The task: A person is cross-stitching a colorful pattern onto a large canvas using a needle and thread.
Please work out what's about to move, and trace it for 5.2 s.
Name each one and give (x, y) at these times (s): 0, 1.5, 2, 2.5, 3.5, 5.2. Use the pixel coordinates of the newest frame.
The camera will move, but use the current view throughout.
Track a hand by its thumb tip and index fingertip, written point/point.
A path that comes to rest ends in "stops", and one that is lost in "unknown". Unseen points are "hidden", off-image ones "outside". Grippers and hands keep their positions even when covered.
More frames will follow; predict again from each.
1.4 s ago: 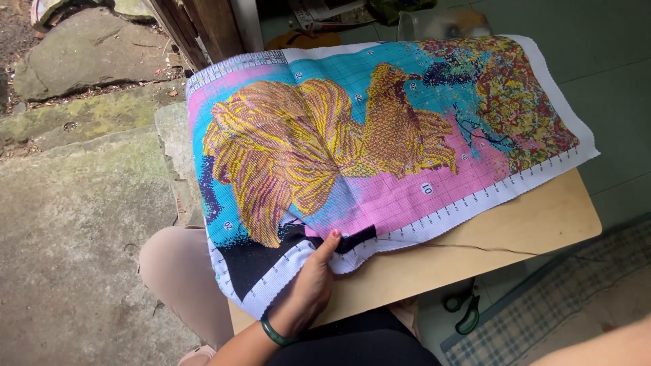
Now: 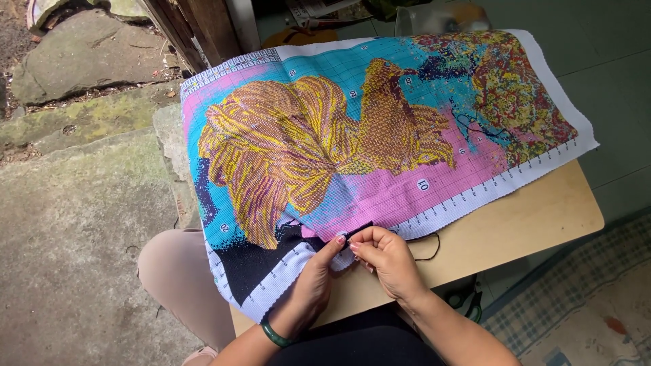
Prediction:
needle with black thread: (349, 241) (455, 243) (395, 245) (351, 246) (350, 239) (545, 247)
left hand: (342, 237)/(349, 240) (337, 236)/(348, 230) (337, 238)/(345, 231) (339, 236)/(346, 236) (340, 235)/(350, 235) (339, 236)/(341, 230)
right hand: (352, 244)/(351, 244) (509, 230)/(497, 232) unknown

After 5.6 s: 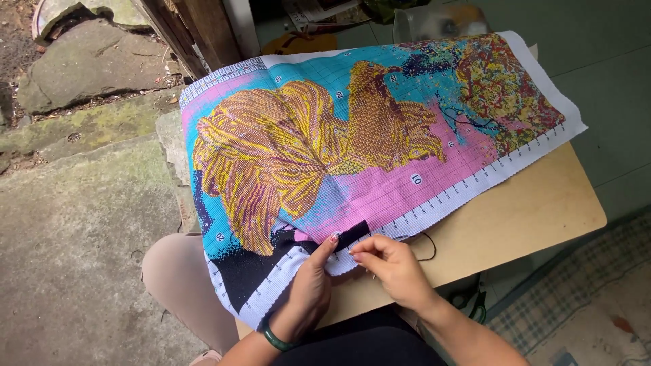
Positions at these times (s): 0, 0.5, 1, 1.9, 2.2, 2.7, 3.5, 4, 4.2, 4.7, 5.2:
needle with black thread: (350, 251) (346, 241) (346, 241) (345, 241) (341, 239) (337, 236) (604, 247) (348, 241) stops
right hand: (359, 253)/(355, 251) (350, 243)/(349, 245) (351, 243)/(348, 243) (350, 241)/(349, 245) (346, 239)/(346, 245) (340, 232)/(339, 226) (604, 231)/(612, 224) (351, 245)/(349, 241) (351, 242)/(349, 241) stops

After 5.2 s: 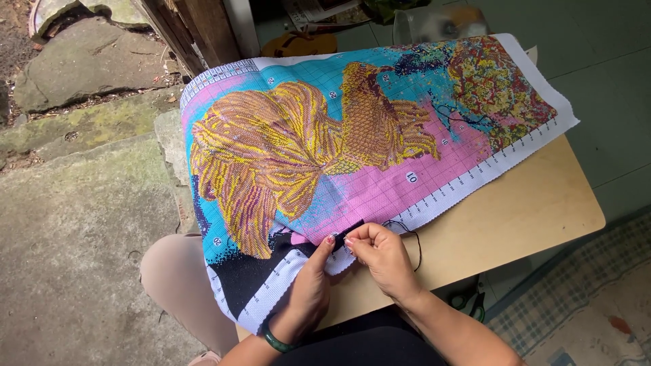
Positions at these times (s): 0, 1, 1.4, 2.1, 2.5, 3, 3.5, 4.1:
needle with black thread: (344, 238) (338, 237) (374, 229) (647, 251) (352, 250) (345, 240) stops
right hand: (347, 239)/(348, 243) (343, 236)/(352, 231) (381, 235)/(377, 234) outside (359, 251)/(355, 248) (348, 244)/(347, 244) stops

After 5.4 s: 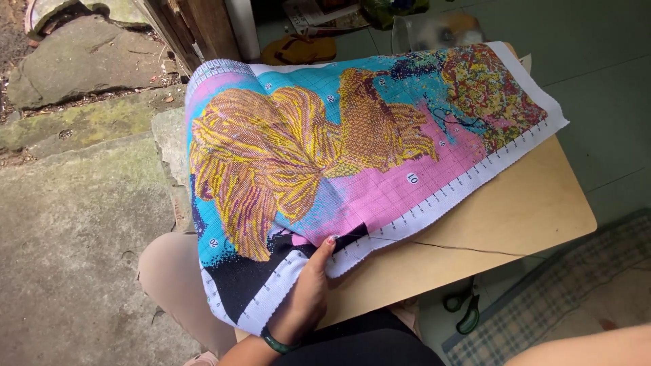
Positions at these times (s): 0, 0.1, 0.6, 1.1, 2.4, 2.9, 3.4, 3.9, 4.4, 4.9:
needle with black thread: (519, 255) (526, 243) (342, 245) (341, 245) (336, 244) (444, 219) (387, 234) (344, 244) stops
left hand: (330, 239)/(338, 232) (326, 238)/(335, 231) (325, 241)/(336, 239) (325, 240)/(333, 236) (323, 244)/(327, 241) (326, 242)/(339, 234) stops
right hand: (633, 256)/(625, 256) outside/(640, 253) (347, 249)/(343, 246) (347, 247)/(341, 244) (340, 242)/(348, 238) (464, 229)/(455, 231) unknown

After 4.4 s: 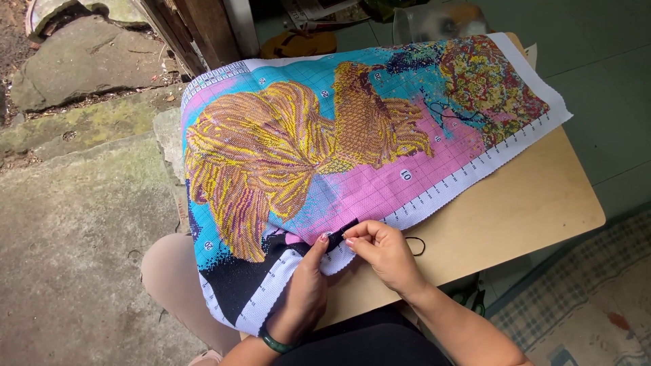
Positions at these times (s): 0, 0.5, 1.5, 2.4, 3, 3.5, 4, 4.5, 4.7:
right hand: (347, 240)/(344, 237) (346, 239)/(344, 237) (344, 230)/(354, 213) unknown

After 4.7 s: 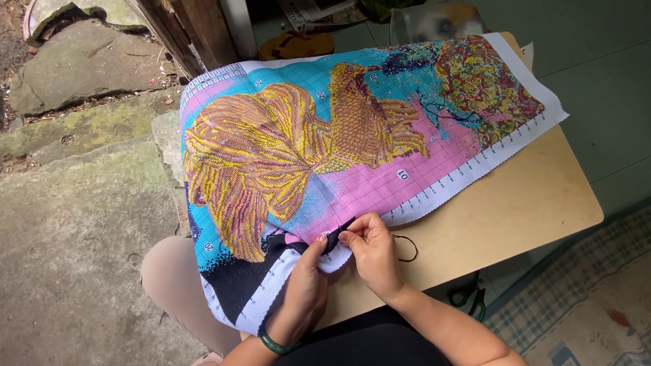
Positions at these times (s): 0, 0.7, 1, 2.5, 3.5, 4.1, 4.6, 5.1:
needle with black thread: (339, 235) (574, 243) (539, 232) (344, 234) (338, 231) (554, 236) (361, 239) (350, 233)
left hand: (323, 236)/(328, 234) (324, 235)/(335, 225) (325, 233)/(336, 223) (325, 234)/(333, 226) (329, 234)/(339, 224) (329, 232)/(342, 224) (326, 233)/(340, 227) (325, 234)/(333, 226)
right hand: (342, 232)/(351, 231) (613, 224)/(611, 243) outside (347, 236)/(347, 235) (341, 229)/(340, 217) outside (371, 243)/(362, 239) (355, 234)/(349, 229)

